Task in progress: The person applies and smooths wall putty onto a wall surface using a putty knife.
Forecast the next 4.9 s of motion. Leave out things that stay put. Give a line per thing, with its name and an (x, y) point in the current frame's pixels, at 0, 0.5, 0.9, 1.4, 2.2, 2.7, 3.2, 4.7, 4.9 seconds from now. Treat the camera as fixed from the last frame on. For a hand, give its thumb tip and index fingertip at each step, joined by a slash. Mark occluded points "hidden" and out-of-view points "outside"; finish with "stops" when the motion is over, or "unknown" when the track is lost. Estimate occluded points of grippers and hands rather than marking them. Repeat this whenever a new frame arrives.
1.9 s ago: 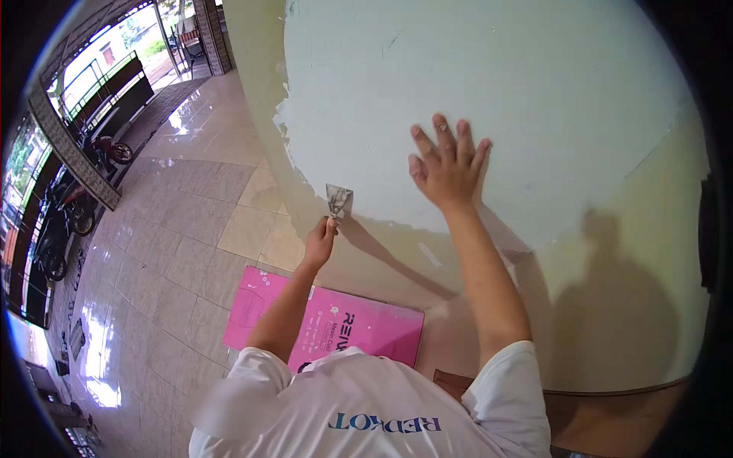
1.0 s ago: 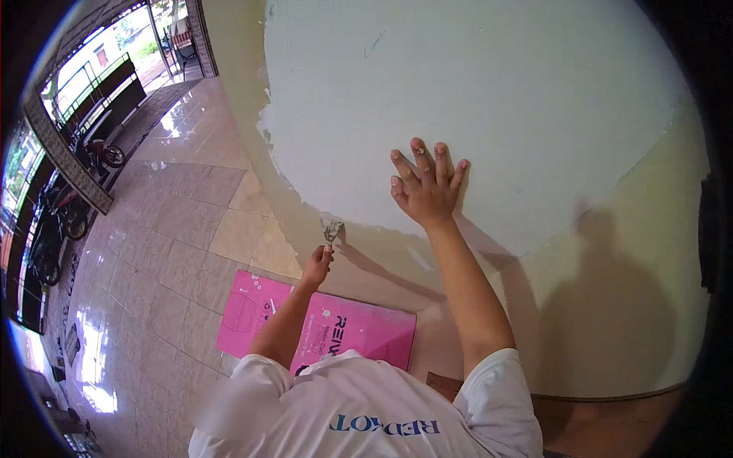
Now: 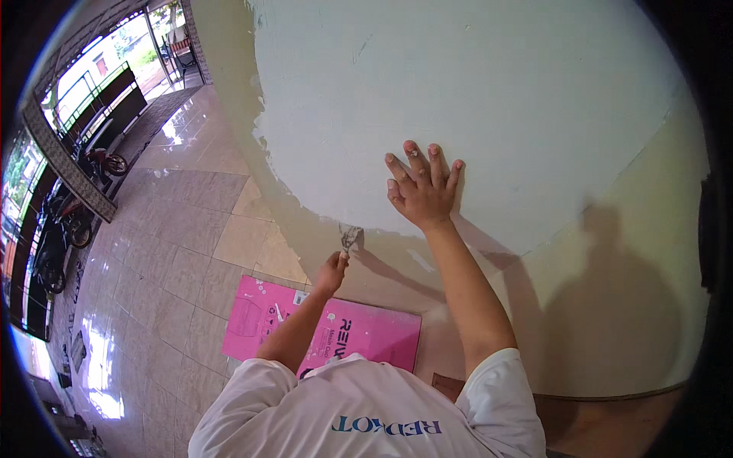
putty knife with yellow handle: (347, 244) (358, 241) (362, 227) (352, 219) (331, 175) (337, 133) (330, 149) (281, 141) (291, 155)
left hand: (345, 251)/(346, 257) (356, 252)/(360, 258) (360, 242)/(365, 247) (352, 232)/(358, 238) (332, 193)/(340, 208) (334, 157)/(338, 176) (329, 169)/(333, 186) (281, 163)/(290, 188) (288, 172)/(296, 195)
right hand: (394, 179)/(387, 155) (395, 179)/(387, 154) (396, 180)/(389, 155) (396, 181)/(388, 156) (402, 174)/(395, 148) (486, 85)/(501, 53) (483, 84)/(500, 51) (483, 93)/(505, 60) (480, 93)/(503, 61)

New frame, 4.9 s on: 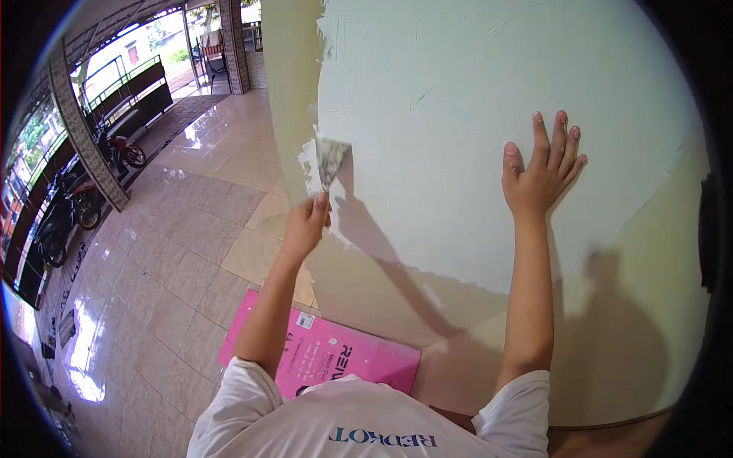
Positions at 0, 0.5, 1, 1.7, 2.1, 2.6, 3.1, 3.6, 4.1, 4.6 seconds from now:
putty knife with yellow handle: (328, 176) (320, 189) (328, 169) (370, 229) (368, 235) (379, 255) (377, 253) (373, 253) (378, 271) (388, 269)
left hand: (323, 192)/(326, 215) (320, 205)/(324, 227) (324, 191)/(327, 211) (367, 247)/(374, 250) (368, 250)/(371, 257) (378, 268)/(379, 275) (376, 265)/(377, 271) (373, 266)/(373, 274) (377, 283)/(377, 289) (385, 281)/(383, 287)
right hand: (512, 143)/(535, 116) (480, 154)/(503, 123) (472, 161)/(490, 132) (466, 166)/(482, 137) unknown

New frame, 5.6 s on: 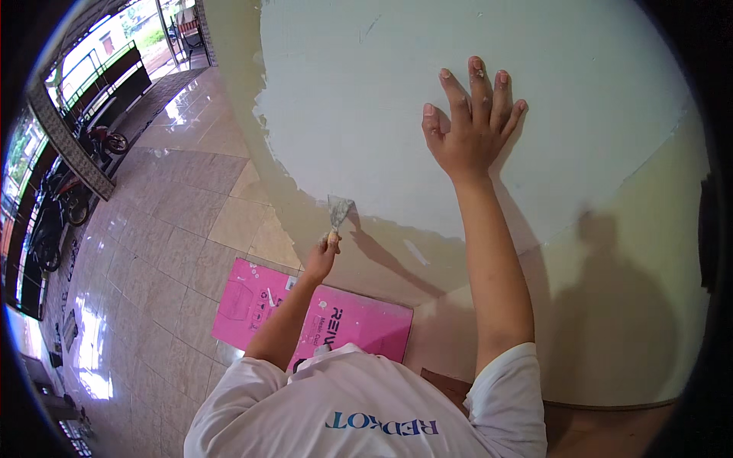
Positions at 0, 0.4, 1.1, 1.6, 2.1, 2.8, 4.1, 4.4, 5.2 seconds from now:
putty knife with yellow handle: (336, 221) (343, 243) (356, 228) (353, 224) (318, 218) (286, 165) (284, 96) (277, 16) (322, 165)
left hand: (335, 238)/(339, 242) (341, 257)/(343, 262) (353, 243)/(354, 248) (352, 236)/(353, 242) (320, 228)/(327, 232) (287, 182)/(296, 192) (285, 112)/(291, 130) (277, 47)/(286, 80) (319, 177)/(323, 192)

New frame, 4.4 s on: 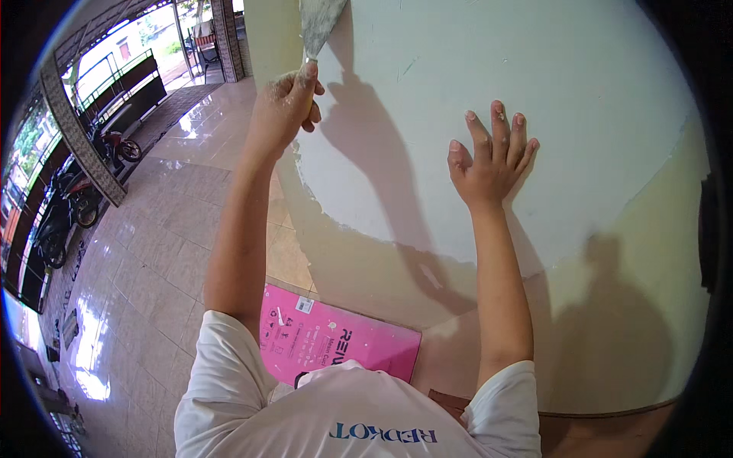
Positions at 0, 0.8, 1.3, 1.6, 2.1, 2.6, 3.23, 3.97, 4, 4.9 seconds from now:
putty knife with yellow handle: (314, 40) (345, 187) (344, 229) (346, 178) (362, 207) (373, 227) (419, 232) (424, 221) (425, 227) (447, 231)
left hand: (314, 71)/(319, 103) (342, 199)/(344, 214) (341, 237)/(342, 246) (344, 204)/(343, 214) (356, 226)/(358, 233) (371, 240)/(371, 244) (403, 263)/(403, 259) (350, 160)/(352, 130) stops
right hand: (460, 140)/(469, 113) (455, 139)/(463, 111) (454, 139)/(462, 111) (463, 139)/(470, 113) (460, 144)/(467, 117) (457, 146)/(466, 119) (400, 261)/(402, 242) (416, 238)/(407, 239) (416, 240)/(407, 242) (441, 243)/(425, 242)

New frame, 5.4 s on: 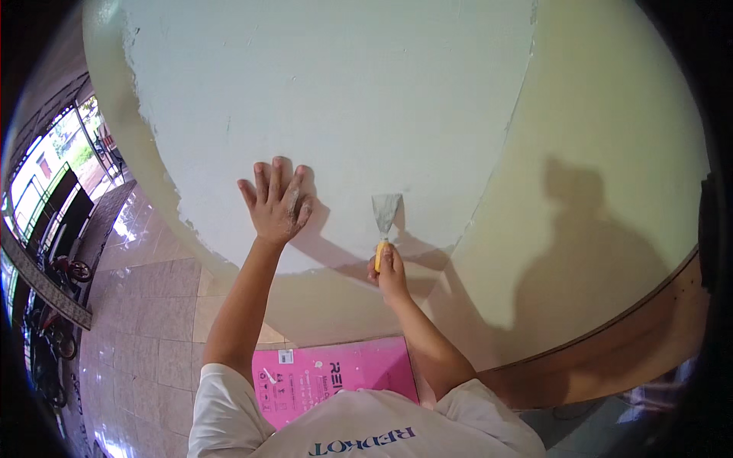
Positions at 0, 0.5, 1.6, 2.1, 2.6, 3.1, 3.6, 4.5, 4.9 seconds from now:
putty knife with yellow handle: (384, 227) (422, 230) (457, 210) (454, 216) (458, 226) (457, 216) (447, 240) (440, 264) (440, 267)
left hand: (307, 194)/(298, 164) (303, 194)/(293, 164) (301, 192)/(292, 164) (299, 192)/(290, 165) (299, 192)/(290, 165) (302, 199)/(292, 171) (324, 238)/(318, 215) unknown
right hand: (387, 240)/(375, 245) (422, 245)/(410, 251) (460, 222)/(445, 232) (455, 229)/(441, 238) (457, 240)/(444, 248) (458, 231)/(444, 239) (451, 248)/(438, 254) (441, 267)/(433, 268) (443, 270)/(432, 276)

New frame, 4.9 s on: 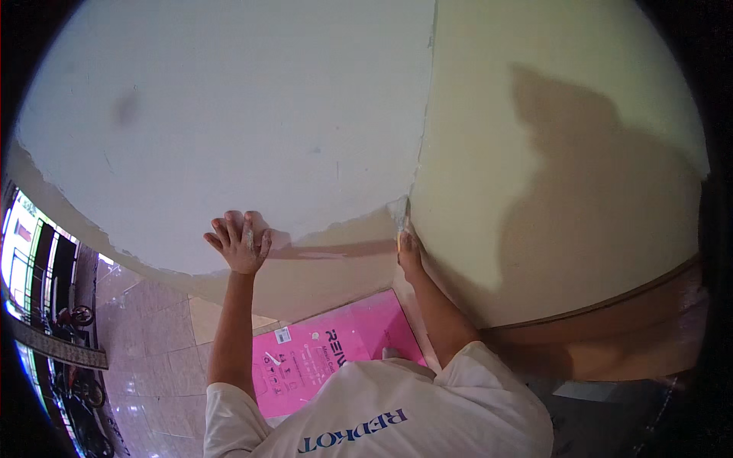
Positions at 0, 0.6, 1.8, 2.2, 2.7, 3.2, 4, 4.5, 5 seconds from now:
putty knife with yellow handle: (401, 223) (382, 208) (350, 220) (336, 225) (336, 245) (329, 253) (313, 262) (285, 263) (271, 253)
right hand: (404, 226)/(395, 234) (387, 221)/(383, 226) (355, 234)/(350, 241) (341, 239)/(338, 248) (336, 250)/(333, 260) (328, 258)/(328, 264) (312, 268)/(314, 273) (288, 271)/(291, 275) (274, 266)/(277, 267)

